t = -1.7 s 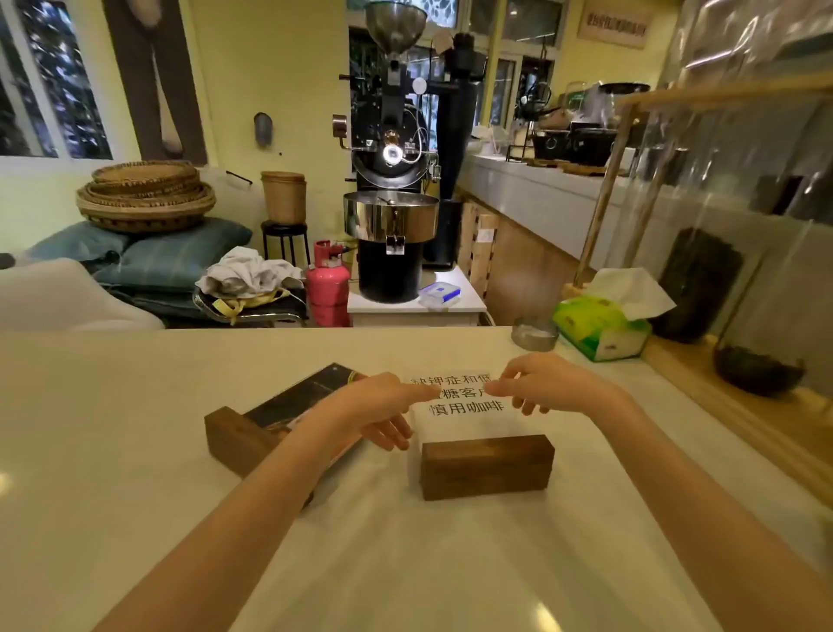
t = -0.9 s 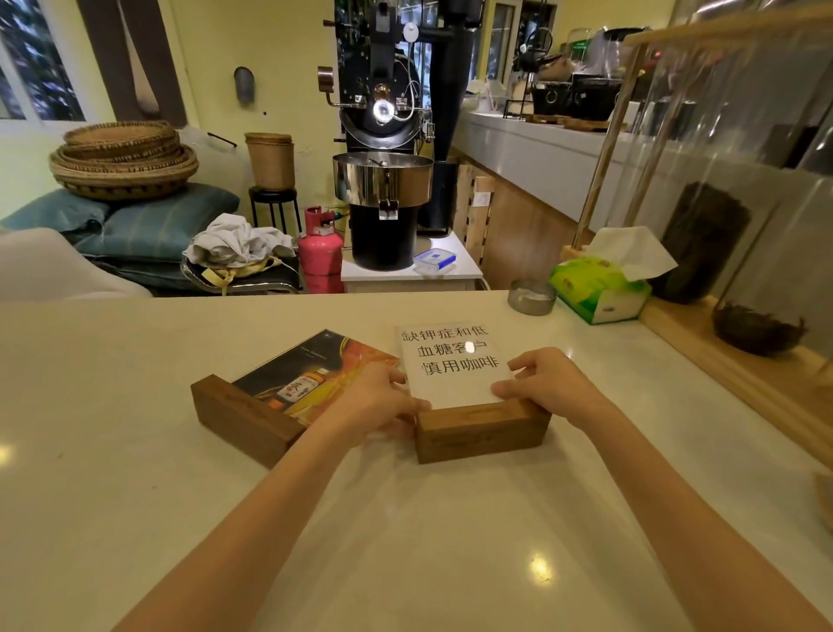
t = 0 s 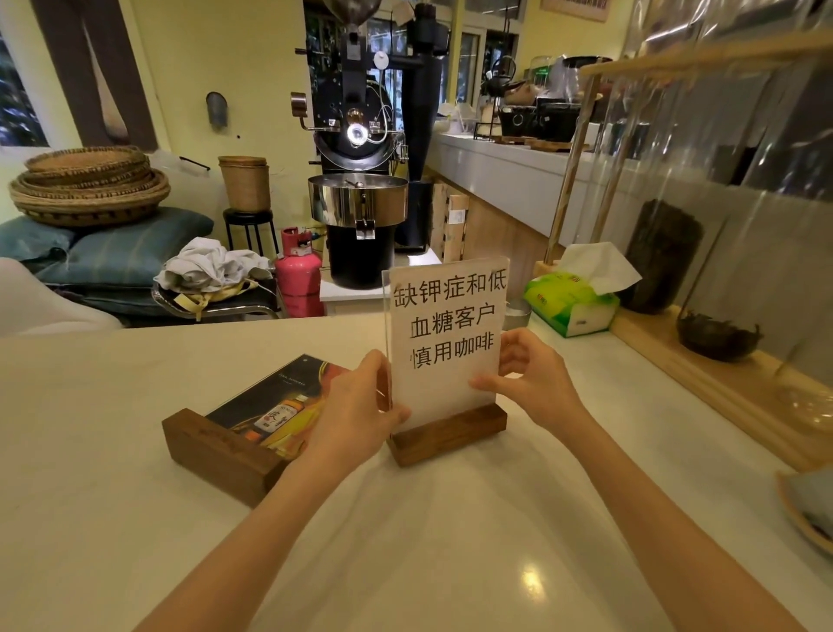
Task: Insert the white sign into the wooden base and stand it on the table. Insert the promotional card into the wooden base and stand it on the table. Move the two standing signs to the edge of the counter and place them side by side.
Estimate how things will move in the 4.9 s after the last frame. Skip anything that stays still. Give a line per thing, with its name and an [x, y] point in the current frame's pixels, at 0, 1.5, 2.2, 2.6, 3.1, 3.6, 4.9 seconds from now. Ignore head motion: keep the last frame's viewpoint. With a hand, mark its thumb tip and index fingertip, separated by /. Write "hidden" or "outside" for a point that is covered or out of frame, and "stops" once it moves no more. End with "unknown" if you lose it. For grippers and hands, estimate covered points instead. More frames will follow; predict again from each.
white text sign with wooden base: [446, 358] [454, 364] [454, 364] [454, 364] [454, 364] [454, 364] [485, 362]
black and orange promotional card with wooden base: [264, 425] [264, 429] [272, 388] [282, 383] [277, 398] [279, 396] [337, 368]
left hand: [413, 406]/[399, 378] [236, 400]/[240, 400] [239, 389]/[242, 362] [252, 398]/[244, 366] [249, 416]/[241, 389] [284, 446]/[243, 362] [349, 417]/[298, 329]
right hand: [467, 379]/[488, 348] [299, 440]/[303, 454] [300, 414]/[319, 397] [317, 425]/[331, 402] [322, 443]/[335, 414] [375, 437]/[381, 423] [513, 393]/[500, 360]

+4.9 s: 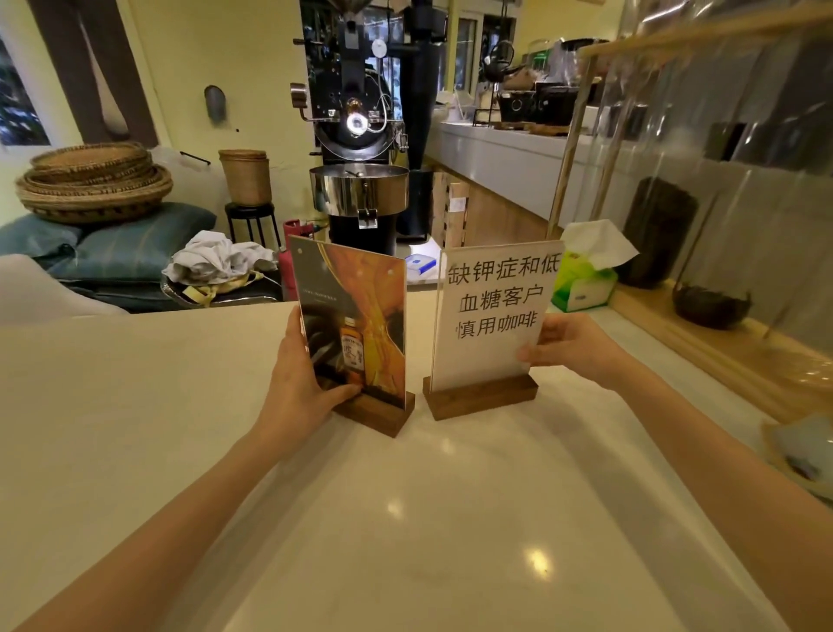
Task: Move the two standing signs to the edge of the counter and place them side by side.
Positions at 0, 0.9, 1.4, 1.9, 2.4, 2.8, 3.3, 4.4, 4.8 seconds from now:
white text sign with wooden base: [491, 328] [653, 326] [708, 328] [746, 327] [756, 328] stops
black and orange promotional card with wooden base: [355, 334] [531, 294] [599, 286] [641, 281] [654, 280] [653, 278] [663, 272] [668, 270] [669, 268]
left hand: [366, 382]/[317, 301] [527, 339]/[499, 264] [589, 323]/[571, 252] [626, 320]/[609, 250] [638, 320]/[620, 258] [644, 327]/[626, 301] [645, 331]/[638, 332] [655, 332]/[640, 329] [666, 336]/[665, 347]
right hand: [518, 358]/[505, 327] [674, 369]/[676, 337] [725, 372]/[736, 350] [761, 370]/[774, 346] [774, 372]/[787, 348] [799, 243]/[832, 222] [684, 226]/[704, 239] [696, 221]/[707, 230] [692, 218]/[733, 237]

